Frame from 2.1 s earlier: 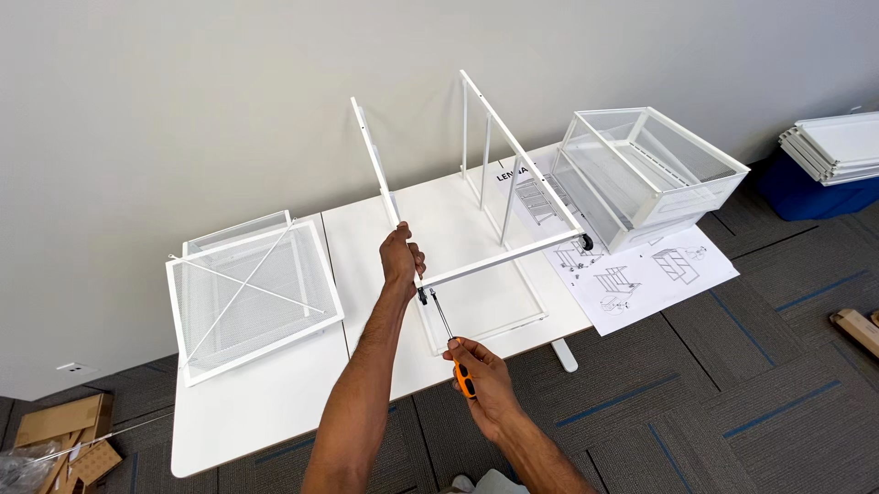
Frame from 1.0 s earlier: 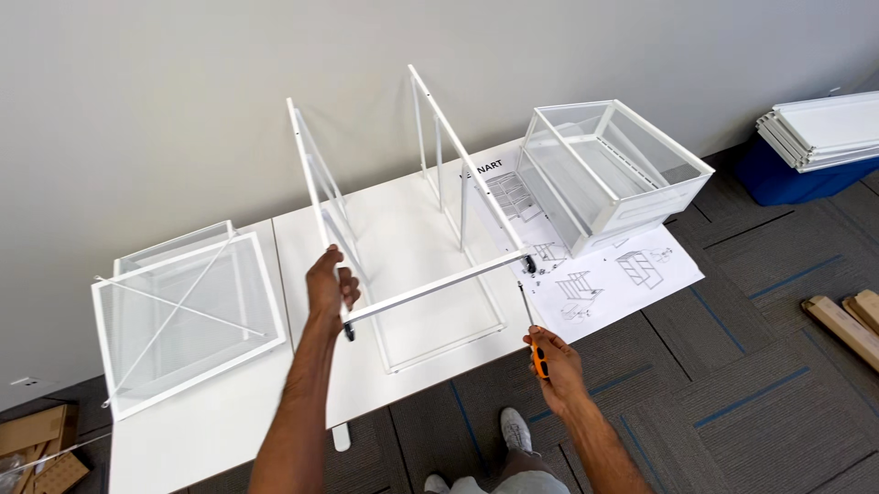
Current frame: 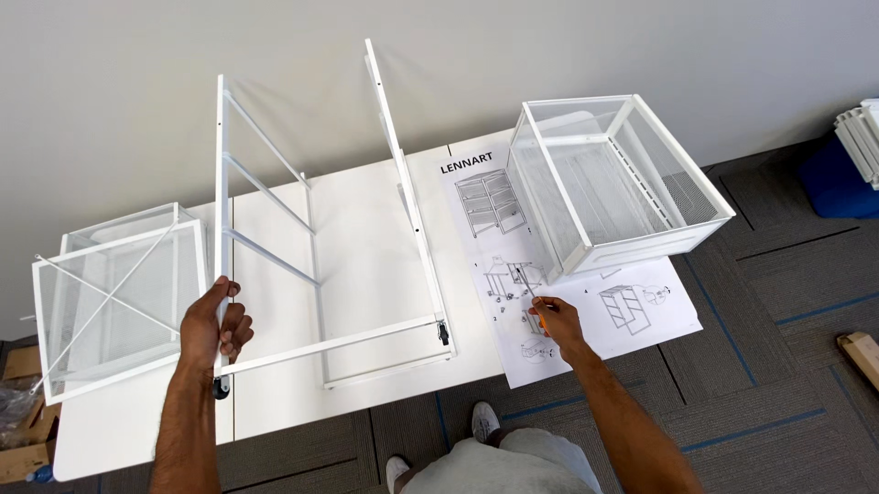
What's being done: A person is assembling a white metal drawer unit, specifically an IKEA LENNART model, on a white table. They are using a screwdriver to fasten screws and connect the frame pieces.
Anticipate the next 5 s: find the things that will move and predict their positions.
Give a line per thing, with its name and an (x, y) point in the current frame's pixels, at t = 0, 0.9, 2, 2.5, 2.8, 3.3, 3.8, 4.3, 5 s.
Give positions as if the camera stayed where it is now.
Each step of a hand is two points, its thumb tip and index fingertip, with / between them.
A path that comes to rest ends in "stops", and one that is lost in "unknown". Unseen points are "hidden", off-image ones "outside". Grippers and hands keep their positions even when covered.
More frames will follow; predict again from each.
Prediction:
orange-handled screwdriver: (538, 310) (498, 296) (449, 294) (452, 293) (452, 292) (454, 290) (452, 292) (465, 285) (460, 287)
white metal crossbar: (332, 344) (332, 344) (332, 344) (332, 344) (332, 344) (327, 337) (326, 338) (343, 328) (336, 330)
left hand: (222, 278)/(236, 292) (226, 279)/(240, 292) (236, 277)/(241, 284) (232, 274)/(239, 284) (233, 275)/(238, 283) (235, 275)/(239, 283) (233, 271)/(241, 282) (214, 275)/(224, 286) (208, 280)/(195, 269)
right hand: (535, 299)/(537, 302) (477, 290)/(468, 308) (430, 296)/(431, 295) (427, 291)/(428, 298) (426, 291)/(428, 300) (425, 290)/(428, 296) (424, 292)/(425, 299) (435, 285)/(437, 291) (432, 285)/(433, 292)

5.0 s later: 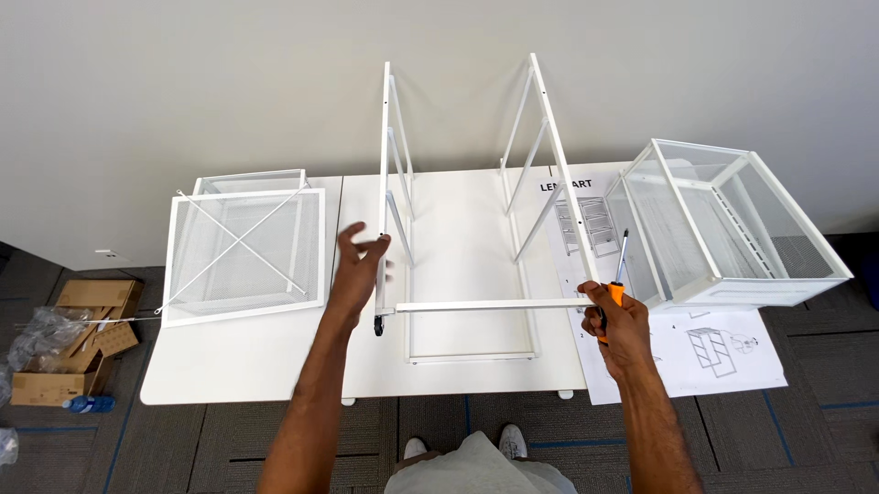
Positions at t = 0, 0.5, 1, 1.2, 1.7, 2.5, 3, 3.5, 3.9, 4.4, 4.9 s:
orange-handled screwdriver: (615, 288) (614, 288) (612, 287) (615, 286) (612, 287) (652, 298) (656, 352) (643, 400) (664, 403) (615, 366) (593, 347)
white metal crossbar: (492, 305) (499, 302) (489, 302) (490, 302) (479, 305) (486, 294) (521, 405) (551, 386) (583, 355) (571, 305) (562, 298)
left hand: (389, 237)/(361, 227) (490, 310)/(484, 294) (438, 310)/(432, 303) (430, 311)/(427, 305) (414, 313)/(415, 305) (415, 309)/(415, 305) (435, 382)/(444, 379) (510, 362)/(510, 372) (555, 328)/(539, 324) (585, 331)/(576, 328) (563, 323)/(555, 321)
right hand: (588, 281)/(581, 289) (592, 280)/(578, 289) (599, 279)/(581, 290) (600, 277)/(582, 289) (600, 279)/(583, 289) (638, 291)/(627, 293) (650, 336)/(641, 357) (616, 402)/(611, 401) (638, 406)/(632, 397) (595, 361)/(595, 361) (580, 349)/(585, 348)

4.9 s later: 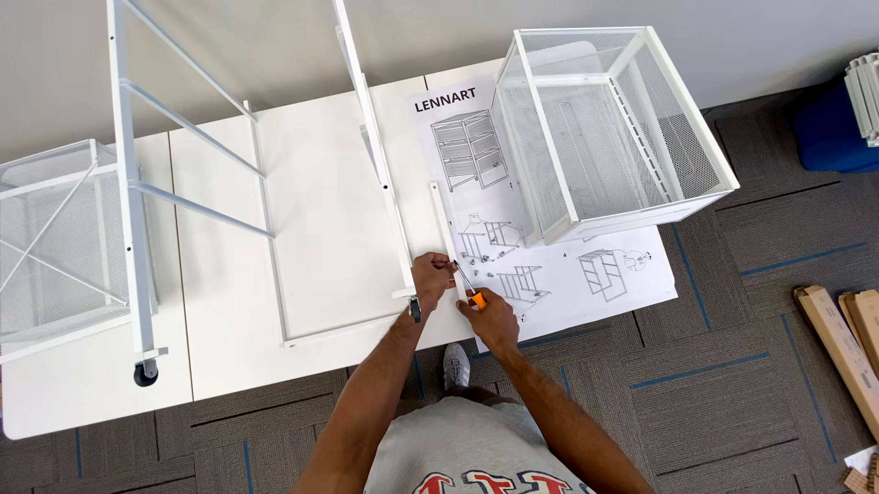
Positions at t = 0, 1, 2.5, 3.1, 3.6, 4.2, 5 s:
orange-handled screwdriver: (475, 295) (475, 296) (477, 300) (478, 306) (456, 318) (458, 332) (453, 265)
left hand: (457, 264)/(450, 262) (459, 262)/(452, 261) (456, 263)/(448, 264) (388, 284)/(387, 282) (303, 317)/(307, 314) (246, 343)/(250, 336) (129, 308)/(174, 291)
right hand: (459, 302)/(470, 295) (461, 301)/(470, 294) (462, 296)/(474, 296) (466, 303)/(473, 307) (439, 313)/(444, 322) (439, 326)/(441, 330) (425, 241)/(425, 248)

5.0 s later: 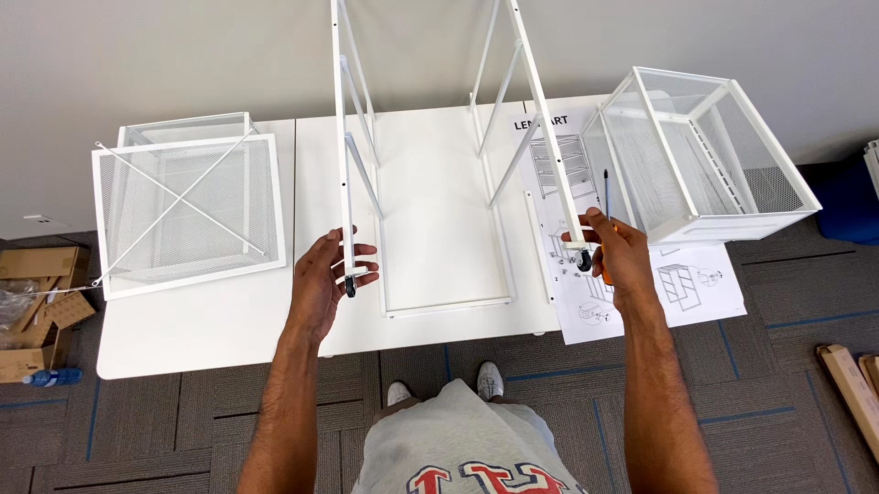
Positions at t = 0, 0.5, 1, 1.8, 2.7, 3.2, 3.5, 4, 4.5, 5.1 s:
orange-handled screwdriver: (607, 231) (602, 228) (605, 229) (613, 238) (527, 350) (519, 346) stops
white side frame with caster: (516, 143) (516, 143) (516, 144) (518, 142) (519, 162) stops
left hand: (332, 233)/(355, 231) (346, 234)/(358, 231) (342, 234)/(353, 232) (340, 236)/(355, 234) (441, 309)/(442, 300) (446, 315)/(455, 308) stops
right hand: (590, 206)/(576, 218) (572, 214)/(573, 220) (576, 214)/(575, 218) (605, 218)/(586, 229) (528, 347)/(519, 356) (516, 343)/(513, 351) stops

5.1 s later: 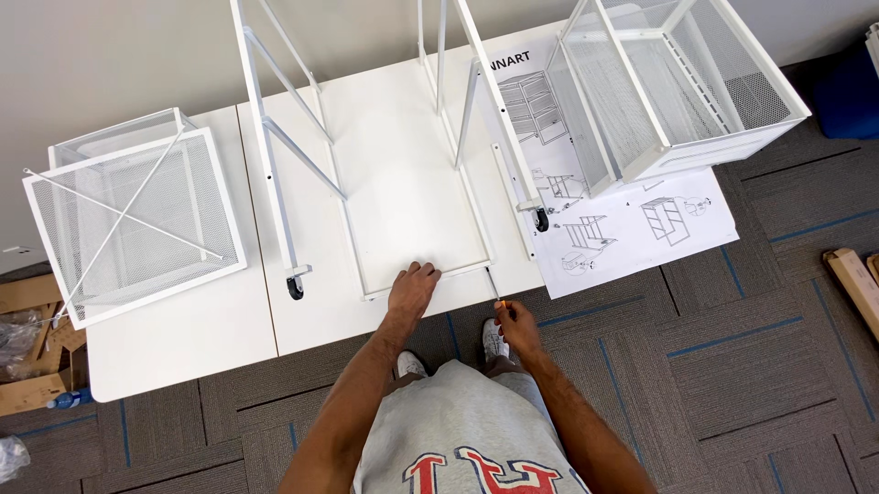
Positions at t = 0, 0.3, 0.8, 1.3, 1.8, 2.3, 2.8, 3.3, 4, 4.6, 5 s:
orange-handled screwdriver: (500, 305) (498, 314) (498, 314) (494, 316) (495, 321) (499, 316) (501, 323) stops
left hand: (427, 287)/(437, 278) (425, 289)/(436, 281) (425, 290)/(437, 282) (426, 291)/(437, 282) (428, 294)/(438, 286) (428, 294)/(438, 283) (433, 302)/(442, 292) stops
right hand: (496, 301)/(496, 308) (498, 310)/(490, 314) (497, 311)/(489, 315) (489, 313)/(487, 314) (488, 317)/(492, 320) (495, 315)/(489, 321) (497, 321)/(490, 336) (502, 327)/(511, 317) (494, 322)/(508, 321) stops

